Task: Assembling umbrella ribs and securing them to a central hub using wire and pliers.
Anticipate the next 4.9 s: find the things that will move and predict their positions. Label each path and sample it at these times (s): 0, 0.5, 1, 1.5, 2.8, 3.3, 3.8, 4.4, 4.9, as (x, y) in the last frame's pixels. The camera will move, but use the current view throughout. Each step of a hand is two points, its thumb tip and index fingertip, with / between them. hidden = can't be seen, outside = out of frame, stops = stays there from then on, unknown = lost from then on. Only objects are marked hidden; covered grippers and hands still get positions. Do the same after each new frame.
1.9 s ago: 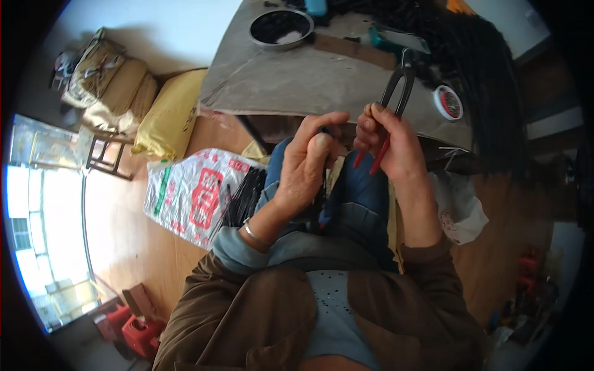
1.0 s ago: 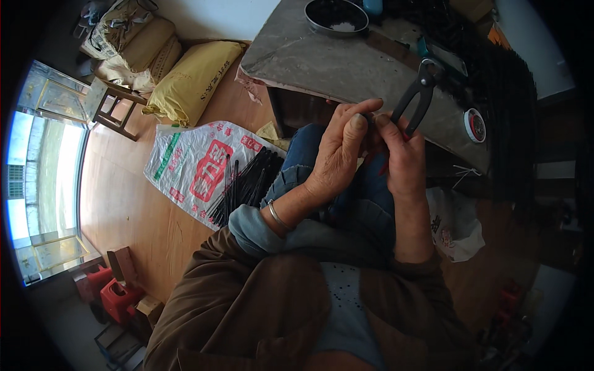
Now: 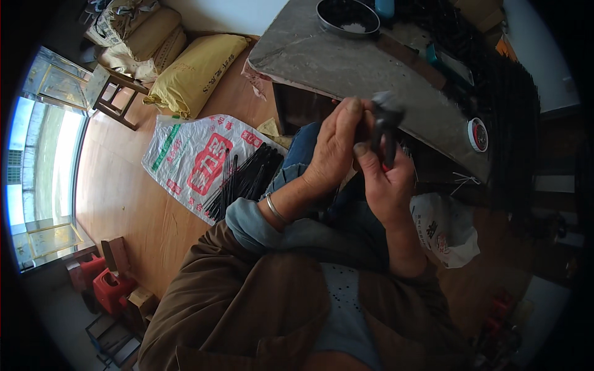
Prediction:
red-handled pincers: (383, 137) (391, 180) (398, 165) (427, 183) (426, 105) stops
bundle of black umbrella ribs: hidden hidden hidden hidden hidden (532, 125) (556, 116) (460, 14) outside
left hand: (353, 102)/(376, 110) (346, 81)/(374, 128) (366, 97)/(380, 140) (382, 99)/(388, 141) (243, 130)/(231, 124) (248, 115)/(248, 114) (268, 116)/(271, 113) (487, 7)/(488, 27) outside
right hand: (365, 143)/(367, 121) (388, 194)/(374, 172) (404, 186)/(405, 173) (423, 198)/(415, 188) (502, 111)/(509, 109) (528, 120)/(529, 125) (553, 115)/(554, 116) (477, 86)/(481, 76) (391, 57)/(388, 62)

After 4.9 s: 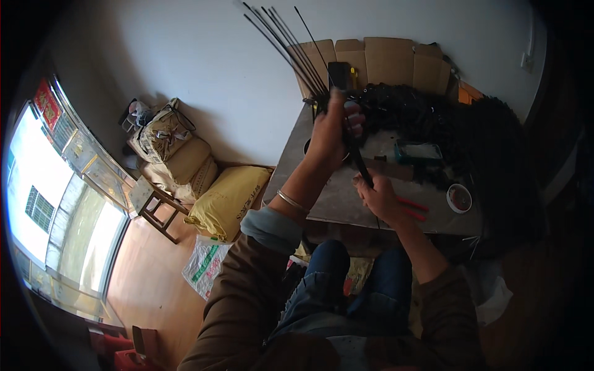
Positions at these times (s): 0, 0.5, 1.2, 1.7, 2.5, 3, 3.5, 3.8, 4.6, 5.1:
red-handled pincers: (405, 206) (405, 206) (405, 206) (405, 206) (405, 206) (396, 200) (428, 208) stops
bundle of black umbrella ribs: (339, 116) (350, 124) (365, 134) (367, 140) (369, 186) (380, 195) (384, 195) (385, 190) (379, 196) (381, 196)
single black umbrella rib: hidden (367, 104) (501, 96) hidden hidden hidden hidden hidden hidden hidden
left hand: (337, 91)/(354, 101) (349, 93)/(363, 102) (370, 116)/(379, 110) (376, 132)/(388, 124) (373, 212)/(396, 202) (381, 221)/(392, 215) (383, 223)/(395, 217) (384, 220)/(387, 206) (382, 172)/(386, 162) (394, 173)/(400, 166)
right hand: (357, 178)/(357, 182) (379, 178)/(365, 182) (502, 127)/(500, 128) (424, 145)/(417, 147) (367, 173)/(365, 164) (404, 210)/(406, 195) (394, 153)/(383, 151) (388, 158)/(376, 157) (376, 193)/(371, 190) (378, 196)/(373, 189)

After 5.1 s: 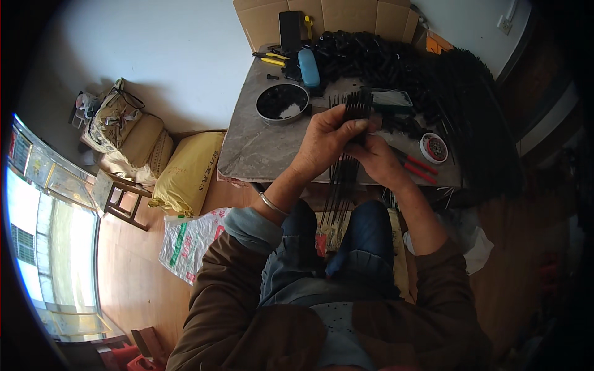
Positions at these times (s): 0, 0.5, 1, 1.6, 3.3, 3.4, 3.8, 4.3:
single black umbrella rib: hidden (362, 149) (510, 39) hidden hidden hidden hidden hidden
left hand: (362, 121)/(369, 114) (353, 117)/(359, 109) (357, 123)/(362, 103) (357, 132)/(363, 115) (351, 126)/(358, 108) (351, 126)/(357, 108) (355, 128)/(361, 117) (363, 136)/(365, 123)
right hand: (344, 148)/(338, 141) (370, 166)/(369, 162) (505, 51)/(498, 52) (407, 84)/(406, 83) (375, 104)/(370, 98) (374, 104)/(370, 98) (374, 104)/(370, 97) (366, 114)/(369, 104)

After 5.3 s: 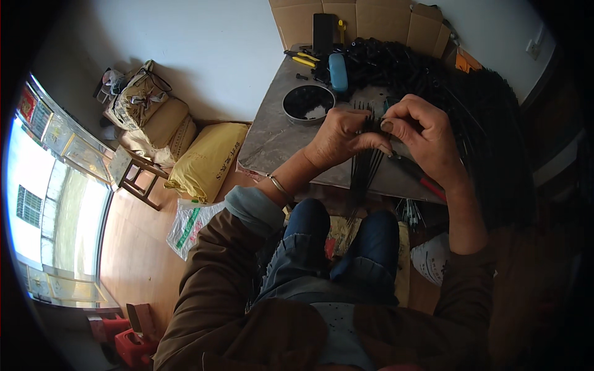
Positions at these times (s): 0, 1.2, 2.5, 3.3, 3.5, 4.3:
bundle of black umbrella ribs: (366, 156) (369, 160) (366, 167) (368, 170) (367, 169) (362, 166)
left hand: (390, 154)/(366, 136) (394, 159)/(380, 137) (367, 205)/(366, 154) (367, 209)/(369, 159) (367, 209)/(369, 160) (360, 205)/(363, 156)
right hand: (386, 124)/(390, 121) (380, 133)/(388, 120) (410, 108)/(411, 106) (378, 114)/(377, 112) (377, 116)/(376, 114) (372, 113)/(369, 110)

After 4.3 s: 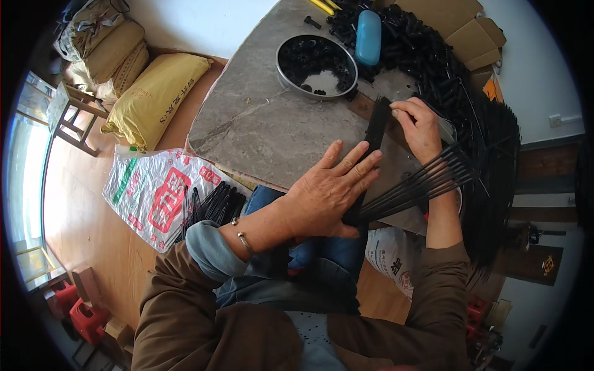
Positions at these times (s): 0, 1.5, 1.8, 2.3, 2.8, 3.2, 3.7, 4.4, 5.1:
right hand: (398, 110)/(395, 105) (398, 108)/(398, 102) (397, 106)/(395, 99) (410, 117)/(407, 111) (407, 107)/(406, 104) (401, 105)/(398, 98) (412, 113)/(410, 110) (406, 113)/(402, 109) (441, 125)/(444, 124)

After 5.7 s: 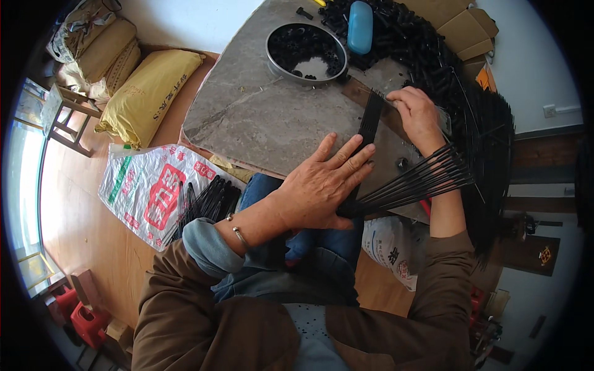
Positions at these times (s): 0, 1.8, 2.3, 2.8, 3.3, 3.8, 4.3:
bundle of black umbrella ribs: (362, 180) hidden hidden hidden hidden hidden (384, 168)
right hand: (400, 100)/(394, 94) (403, 103)/(398, 100) (403, 103)/(398, 100) (401, 98)/(394, 95) (391, 91)/(387, 80) (399, 94)/(393, 82) (360, 158)/(359, 129)

